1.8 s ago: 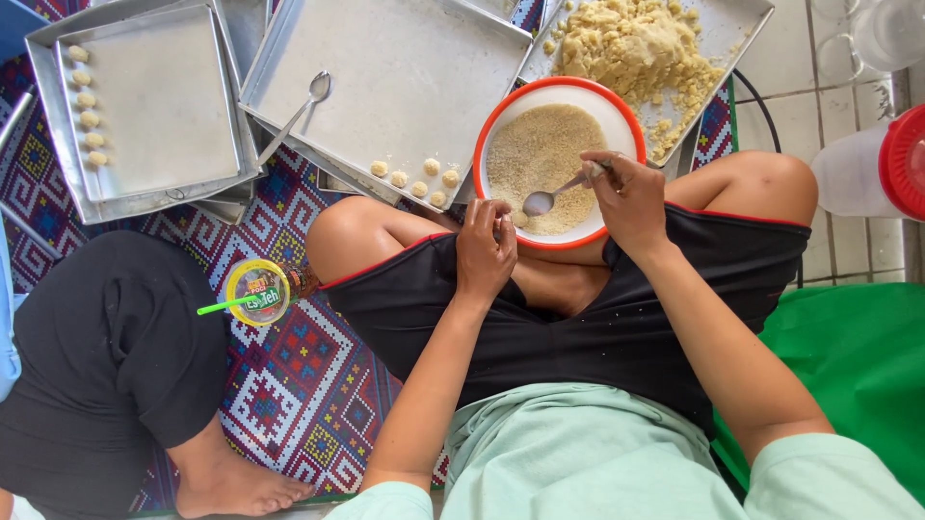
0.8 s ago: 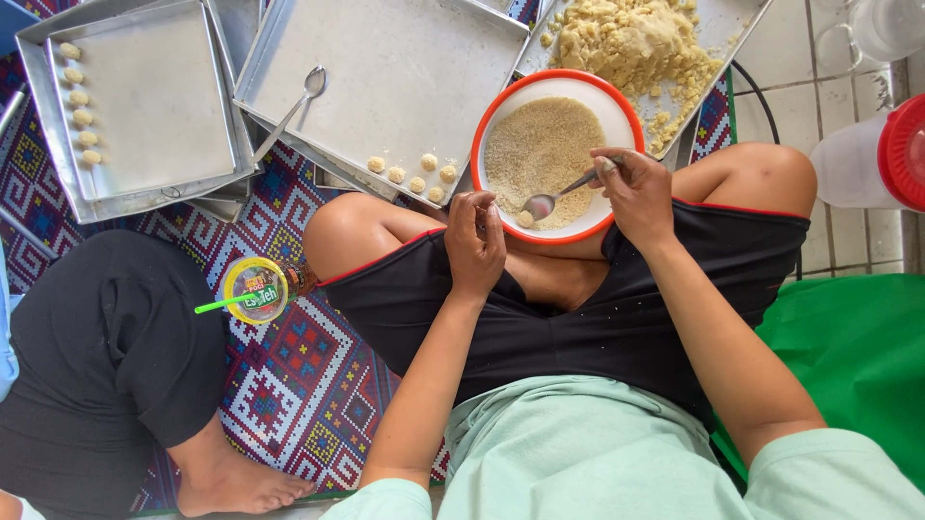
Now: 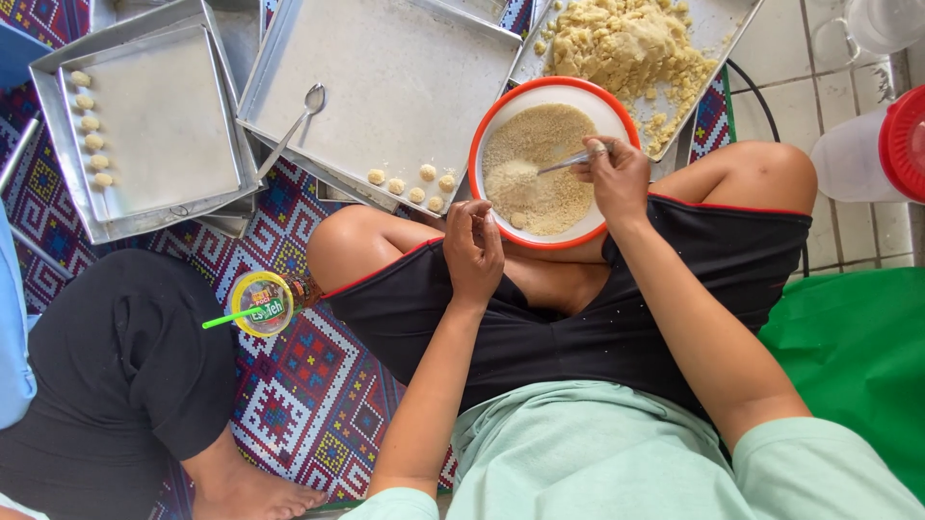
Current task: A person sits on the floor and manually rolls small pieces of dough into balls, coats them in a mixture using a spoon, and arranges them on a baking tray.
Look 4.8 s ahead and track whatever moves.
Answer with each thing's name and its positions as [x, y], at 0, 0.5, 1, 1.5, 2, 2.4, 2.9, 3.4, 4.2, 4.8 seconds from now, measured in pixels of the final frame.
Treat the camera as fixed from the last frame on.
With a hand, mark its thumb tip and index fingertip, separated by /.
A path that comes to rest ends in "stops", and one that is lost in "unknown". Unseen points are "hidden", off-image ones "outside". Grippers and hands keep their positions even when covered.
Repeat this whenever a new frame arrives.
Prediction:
metal spoon: [555, 166] [561, 136] [596, 146] [580, 194] [586, 156] [560, 173] [578, 186] [518, 189] [584, 162] [598, 133]
left hand: [488, 214]/[494, 206] [486, 214]/[492, 208] [487, 214]/[493, 207] [488, 215]/[494, 207] [544, 248]/[547, 233] [489, 222]/[489, 207] [491, 219]/[493, 208] [491, 220]/[491, 209] [486, 210]/[483, 200] [482, 202]/[465, 204]
right hand: [598, 142]/[588, 140] [589, 117]/[578, 118] [633, 128]/[626, 126] [617, 166]/[606, 164] [619, 141]/[605, 137] [606, 144]/[594, 148] [607, 164]/[593, 162] [540, 201]/[524, 208] [598, 159]/[593, 157] [622, 130]/[616, 126]

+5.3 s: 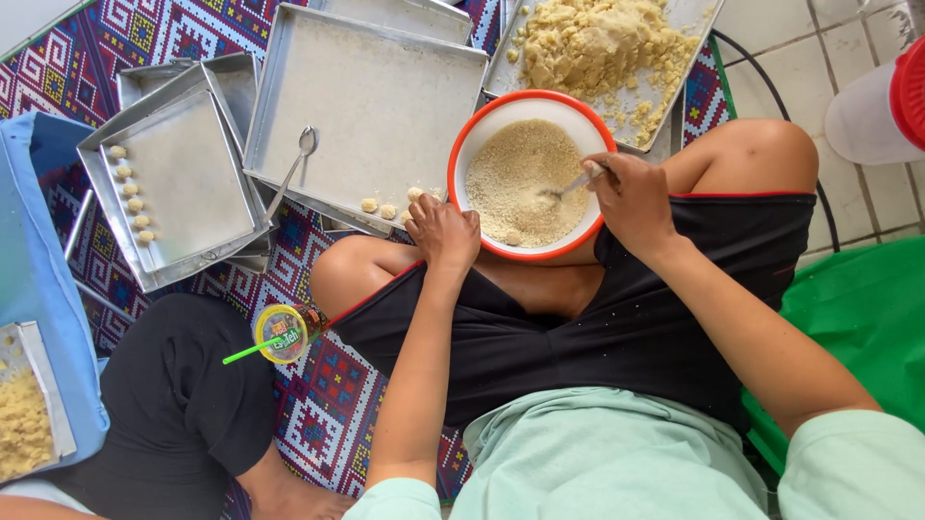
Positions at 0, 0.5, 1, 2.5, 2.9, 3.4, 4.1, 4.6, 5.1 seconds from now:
metal spoon: [569, 188] [557, 210] [540, 181] [573, 153] [556, 174] [570, 166] [574, 175] stops
crumb-coated dough ball: [512, 235] [512, 235] [512, 235] hidden [519, 207] [515, 216] stops
left hand: [467, 216]/[452, 221] [468, 214]/[449, 224] [470, 217]/[450, 227] [469, 188]/[465, 178] [468, 190]/[465, 180] [469, 189]/[465, 179] [471, 191]/[469, 180] [476, 193]/[474, 182] [489, 184]/[488, 176]
right hand: [589, 165]/[584, 165] [568, 203]/[563, 199] [568, 164]/[563, 161] [610, 130]/[604, 130] [587, 161]/[583, 159] [606, 154]/[605, 142] [658, 122]/[664, 119] [662, 53]/[660, 30] [652, 59]/[657, 40]

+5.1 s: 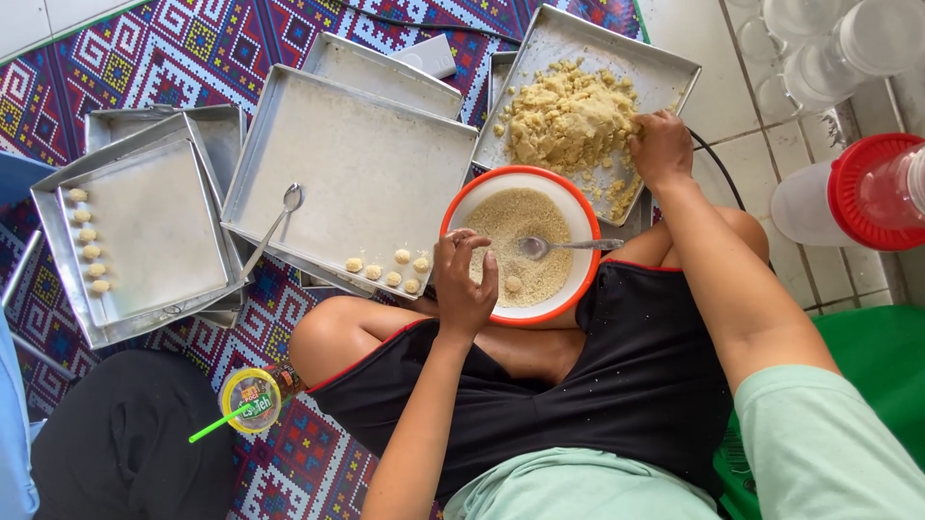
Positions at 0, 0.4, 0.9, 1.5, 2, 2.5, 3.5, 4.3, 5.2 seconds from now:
left hand: [490, 253]/[490, 245] [487, 251]/[494, 243] [489, 253]/[497, 245] [490, 255]/[498, 247] [492, 255]/[499, 248] [519, 268]/[518, 256] [533, 313]/[539, 290] [530, 312]/[536, 290] [524, 315]/[530, 295]
right hand: [633, 140]/[637, 123] [634, 149]/[634, 134] [624, 166]/[613, 157] [614, 171]/[607, 165] [612, 172]/[605, 166] [612, 177]/[607, 170] [617, 168]/[605, 164] [609, 169]/[603, 172] [606, 166]/[604, 169]

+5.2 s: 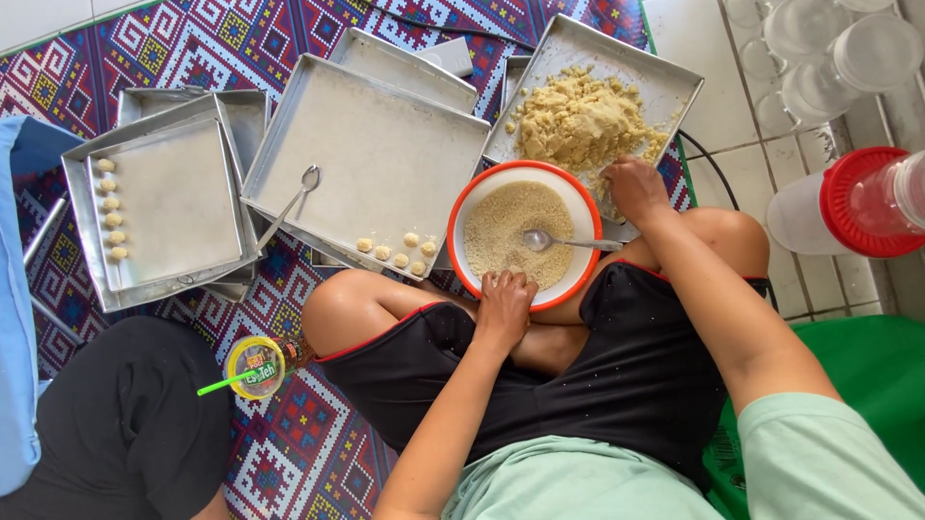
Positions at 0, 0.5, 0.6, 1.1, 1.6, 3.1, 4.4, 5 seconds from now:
left hand: [521, 315]/[528, 295] [522, 309]/[528, 301] [522, 310]/[528, 301] [532, 322]/[532, 300] [538, 324]/[539, 303] [540, 322]/[542, 301] [544, 324]/[545, 302] [550, 322]/[547, 300]
right hand: [609, 175]/[606, 178] [607, 180]/[606, 176] [604, 180]/[606, 180] [604, 184]/[605, 181] [603, 177]/[603, 177] [601, 177]/[604, 179] [606, 181]/[606, 184] [629, 166]/[626, 157]

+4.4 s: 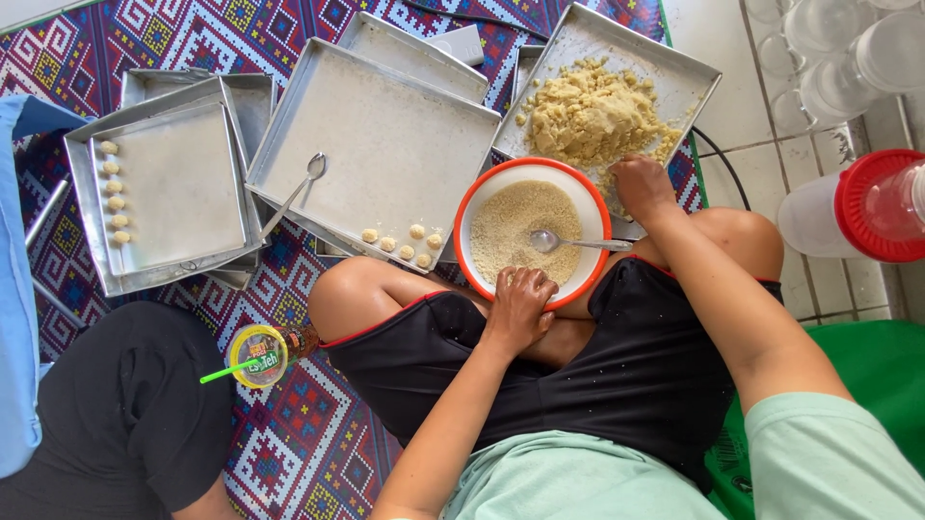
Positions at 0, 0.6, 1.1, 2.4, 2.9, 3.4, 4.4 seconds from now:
left hand: [549, 317]/[551, 294] [556, 315]/[554, 293] [556, 316]/[556, 295] [475, 242]/[531, 228] [477, 240]/[552, 234] [481, 238]/[549, 239] [491, 238]/[547, 243]
right hand: [616, 173]/[615, 176] [640, 158]/[637, 149] [620, 173]/[622, 178] [528, 291]/[517, 275] [524, 298]/[514, 284] stops

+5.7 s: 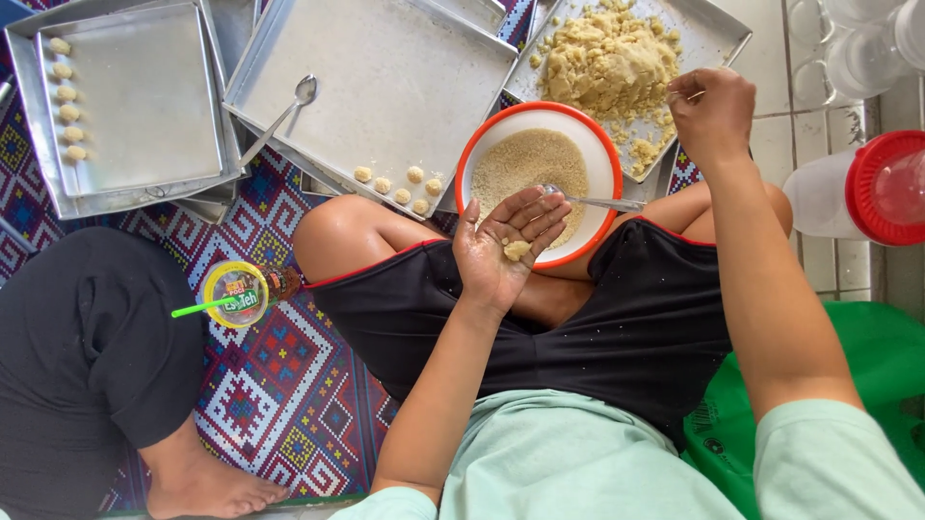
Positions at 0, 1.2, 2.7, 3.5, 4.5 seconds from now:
small piece of yellow dough: [516, 250] [518, 267] [511, 280] [504, 272] [506, 269]
left hand: [476, 200]/[536, 190] [455, 214]/[530, 180] [451, 213]/[526, 185] [451, 224]/[512, 204] [458, 220]/[515, 202]
right hand: [676, 96]/[673, 92] [523, 274]/[512, 261] [508, 285]/[500, 268] [622, 126]/[617, 101] [644, 100]/[650, 90]

